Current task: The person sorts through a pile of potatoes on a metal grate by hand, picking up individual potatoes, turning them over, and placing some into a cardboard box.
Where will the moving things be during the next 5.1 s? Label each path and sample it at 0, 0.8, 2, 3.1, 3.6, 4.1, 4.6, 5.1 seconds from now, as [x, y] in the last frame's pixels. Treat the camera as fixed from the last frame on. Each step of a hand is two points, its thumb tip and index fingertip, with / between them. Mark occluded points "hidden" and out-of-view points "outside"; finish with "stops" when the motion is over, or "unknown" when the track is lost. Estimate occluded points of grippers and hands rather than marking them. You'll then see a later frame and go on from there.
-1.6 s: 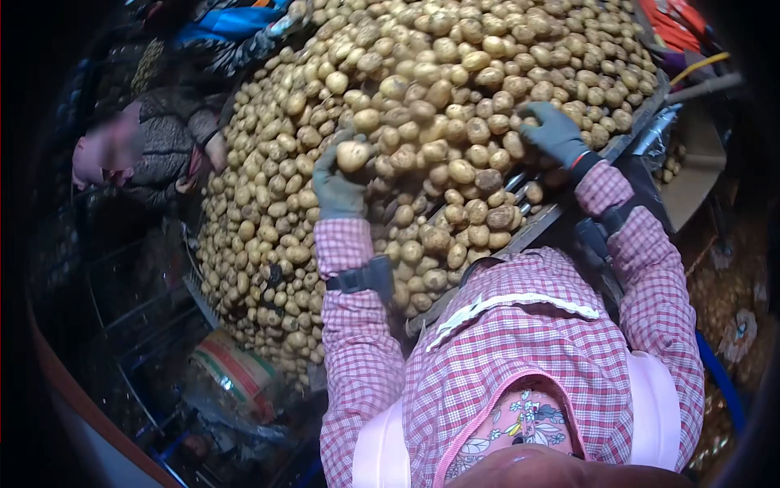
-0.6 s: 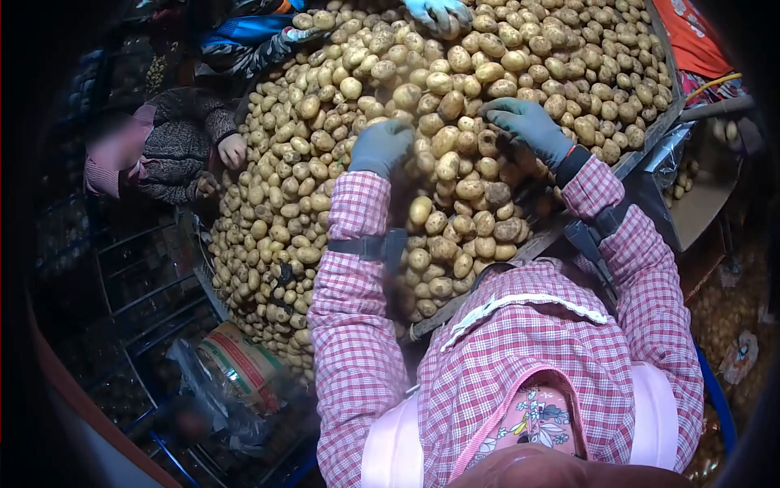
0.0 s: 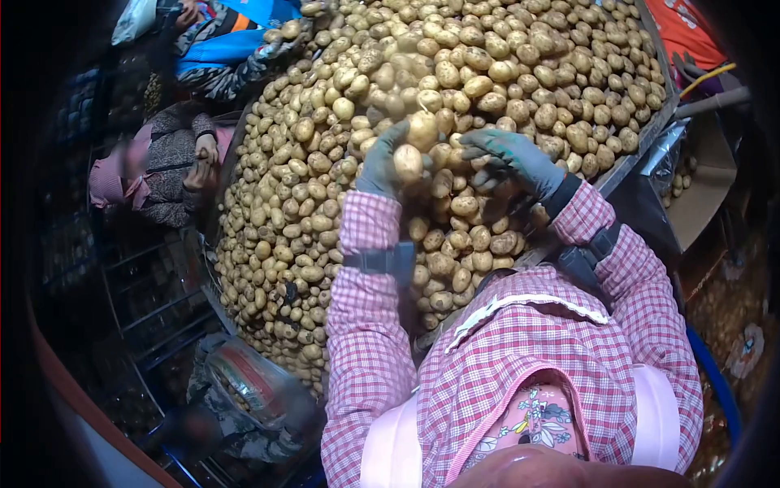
yellow potato: [502, 181] hidden [524, 250] hidden hidden hidden hidden hidden
pale oval potato: [408, 162] [487, 214] hidden hidden hidden hidden hidden hidden
speckled oval potato: hidden [441, 215] [458, 222] hidden hidden hidden hidden hidden
oval yellow potato: hidden hidden hidden hidden [397, 111] [571, 121] [576, 80] [715, 197]
round pale potato: hidden hidden hidden hidden hidden hidden [467, 102] [708, 187]
left hand: [409, 126]/[428, 122] [445, 182]/[451, 180] [435, 178]/[472, 183] [442, 96]/[426, 87] [392, 81]/[401, 87] [496, 103]/[500, 80] [446, 85]/[468, 83] [663, 141]/[657, 122]
right hand: [480, 139]/[464, 145] [477, 229]/[474, 202] [502, 209]/[493, 232] [579, 136]/[567, 145] [472, 109]/[471, 106] [555, 93]/[542, 85] [559, 44]/[547, 46] [728, 172]/[730, 158]

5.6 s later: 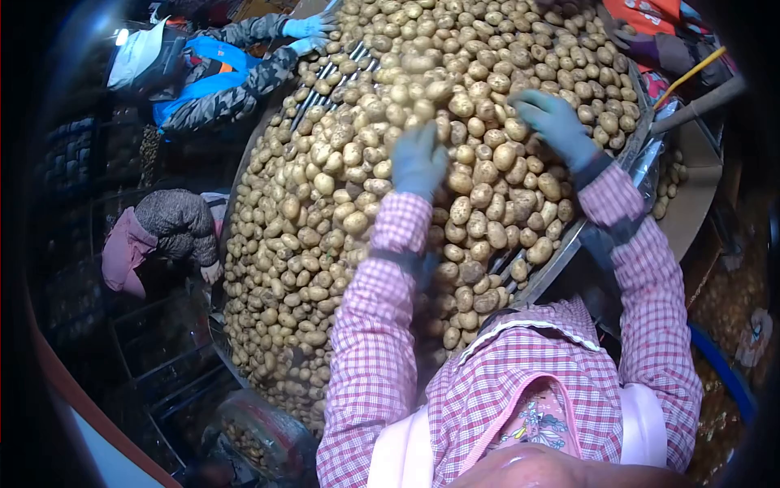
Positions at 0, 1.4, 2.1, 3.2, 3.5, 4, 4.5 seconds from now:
pale oval potato: hidden hidden hidden [345, 141] [332, 169] [337, 240] [397, 225]
left hand: [443, 149]/[434, 125] [504, 163]/[501, 146] [343, 134]/[332, 135] [349, 145]/[344, 136] [304, 170]/[330, 145] [319, 224]/[338, 213] [387, 202]/[399, 200]
right hand: [518, 104]/[507, 97] [516, 167]/[500, 160] [570, 153]/[557, 143] [443, 112]/[438, 108] [413, 124]/[412, 117] [414, 122]/[413, 111] [417, 128]/[415, 121]

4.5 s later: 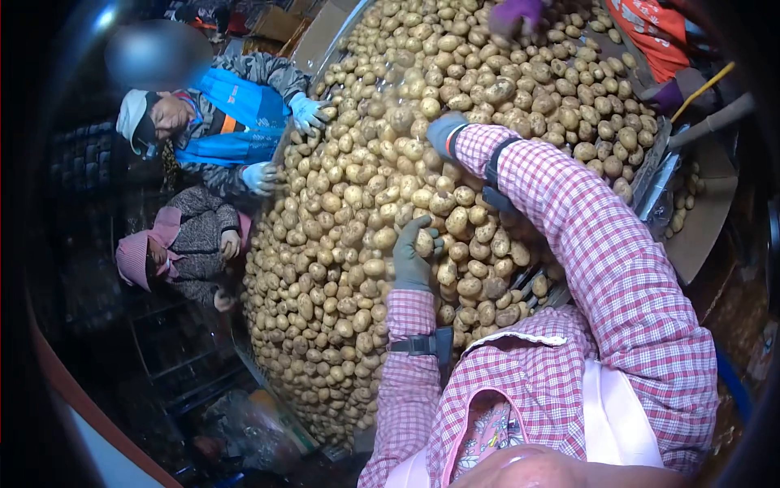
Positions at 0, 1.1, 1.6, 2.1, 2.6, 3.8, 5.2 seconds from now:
pale oval potato: [424, 243] [423, 245] [508, 270] [549, 262] [574, 238] hidden hidden
left hand: [414, 221]/[426, 218] [411, 226]/[422, 220] [503, 261]/[501, 243] [492, 176]/[474, 161] [478, 106]/[486, 96] [457, 275]/[428, 248] [424, 110]/[410, 100]
right hand: [442, 145]/[440, 138] [757, 242]/[754, 229] [512, 252]/[495, 244] [539, 269]/[526, 256] [561, 213]/[546, 204] [592, 266]/[582, 239] [524, 181]/[514, 179]

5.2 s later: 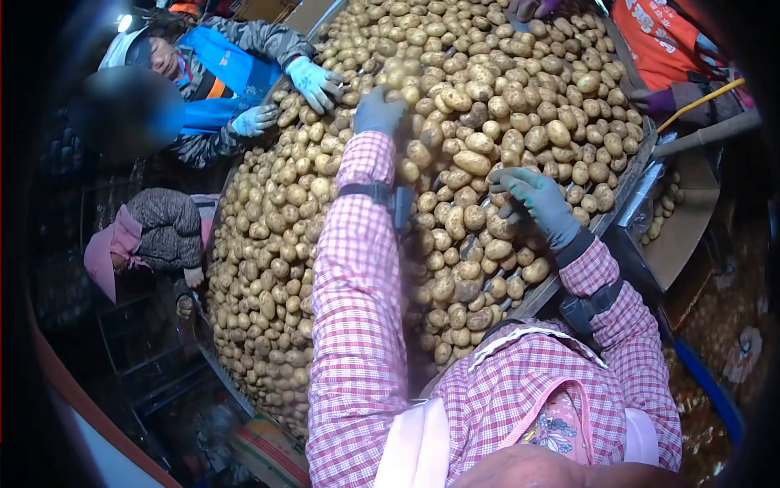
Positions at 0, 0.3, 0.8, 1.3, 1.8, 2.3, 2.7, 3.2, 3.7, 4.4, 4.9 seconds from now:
rough brown potato: hidden [519, 181] [584, 238] [555, 264] [605, 309] hidden hidden hidden hidden hidden hidden
long yellow potato: [472, 162] [472, 162] [498, 193] [524, 227] [606, 280] hidden hidden hidden hidden hidden hidden
spotted oval potato: hidden hidden hidden hidden hidden hidden hidden hidden [331, 216] [365, 274] [344, 339]
brownish potato: hidden hidden hidden hidden hidden hidden hidden hidden hidden [431, 167] [466, 230]
left hand: [403, 101]/[388, 89] [477, 106]/[467, 90] [472, 143]/[475, 122] [515, 208]/[528, 197] [385, 226]/[382, 207] [371, 212]/[348, 203] [480, 240]/[458, 204] [339, 290]/[329, 276] [339, 220]/[321, 213] [350, 263]/[368, 252] [333, 324]/[330, 311]
right hand: [507, 179]/[495, 177] [515, 162]/[497, 164] [574, 211]/[557, 211] [549, 234]/[529, 225] [626, 274]/[593, 271] [717, 308]/[717, 299] [567, 233]/[554, 221] [424, 150]/[428, 129] [434, 152]/[436, 136] [429, 149]/[421, 155] [445, 211]/[429, 208]

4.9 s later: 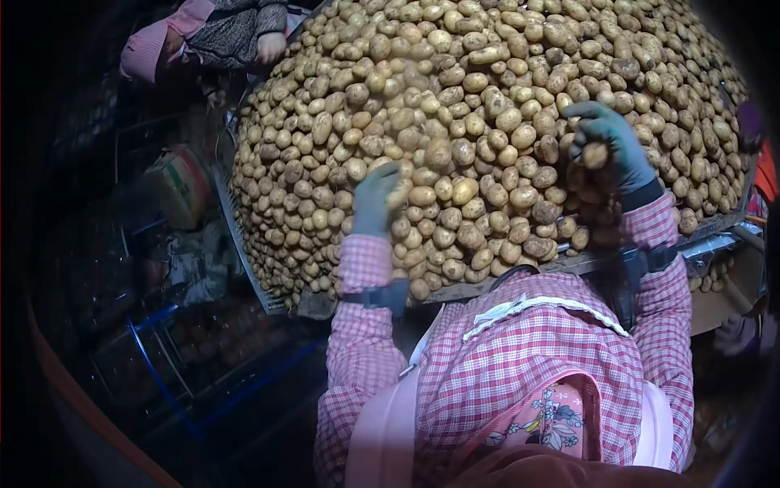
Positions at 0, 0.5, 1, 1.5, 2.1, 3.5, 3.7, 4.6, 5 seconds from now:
spotted oval potato: [396, 195] [411, 210] [331, 242] [527, 224] [680, 381] hidden hidden hidden hidden
brownish potato: [595, 155] [585, 192] [574, 226] [562, 256] hidden hidden hidden hidden hidden
tan potato: hidden hidden [492, 175] [557, 218] [682, 393] hidden hidden hidden hidden
brown oval potato: hidden hidden hidden hidden hidden [607, 222] [564, 275] hidden hidden
left hand: [395, 174]/[394, 160] [409, 190]/[414, 176] [320, 226]/[322, 211] [525, 210]/[541, 193] [679, 390]/[690, 377] [470, 204]/[474, 183] [480, 195]/[493, 173] [588, 199]/[602, 177] [417, 168]/[411, 149]
right hand: [586, 125]/[570, 112] [483, 164]/[478, 137] [485, 180]/[486, 167] [575, 221]/[554, 209] [681, 409]/[684, 389] [629, 193]/[599, 196] [563, 252]/[546, 243] [705, 283]/[709, 263] [582, 171]/[597, 147]

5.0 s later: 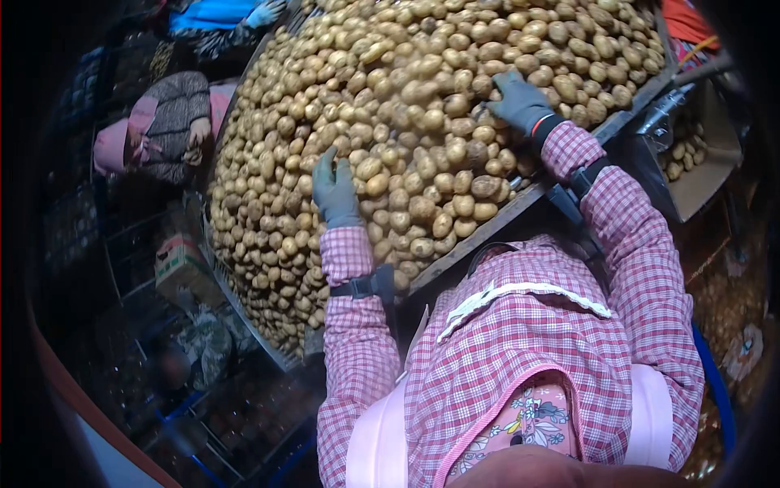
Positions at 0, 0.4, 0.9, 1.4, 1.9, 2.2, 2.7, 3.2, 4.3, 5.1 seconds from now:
small brown potato: hidden [509, 98] [499, 170] [468, 181] [494, 190] hidden hidden hidden hidden hidden
dirty oblong potato: hidden hidden hidden [426, 144] [468, 170] [511, 180] [509, 161] [476, 141] hidden hidden
left hand: [342, 161]/[334, 148] [379, 181]/[367, 166] [411, 125]/[397, 99] [417, 143]/[433, 130] [454, 151]/[456, 141] [389, 113]/[387, 95] [409, 95]/[405, 71] [424, 119]/[435, 82] [391, 151]/[380, 138] [420, 159]/[410, 140]
right hand: [491, 102]/[496, 77] [510, 72]/[494, 81] [484, 152]/[469, 139] [443, 144]/[432, 144] [474, 154]/[462, 164] [491, 147]/[481, 144] [491, 129]/[479, 122] [458, 99]/[442, 112] [581, 70]/[571, 62] [452, 141]/[437, 149]

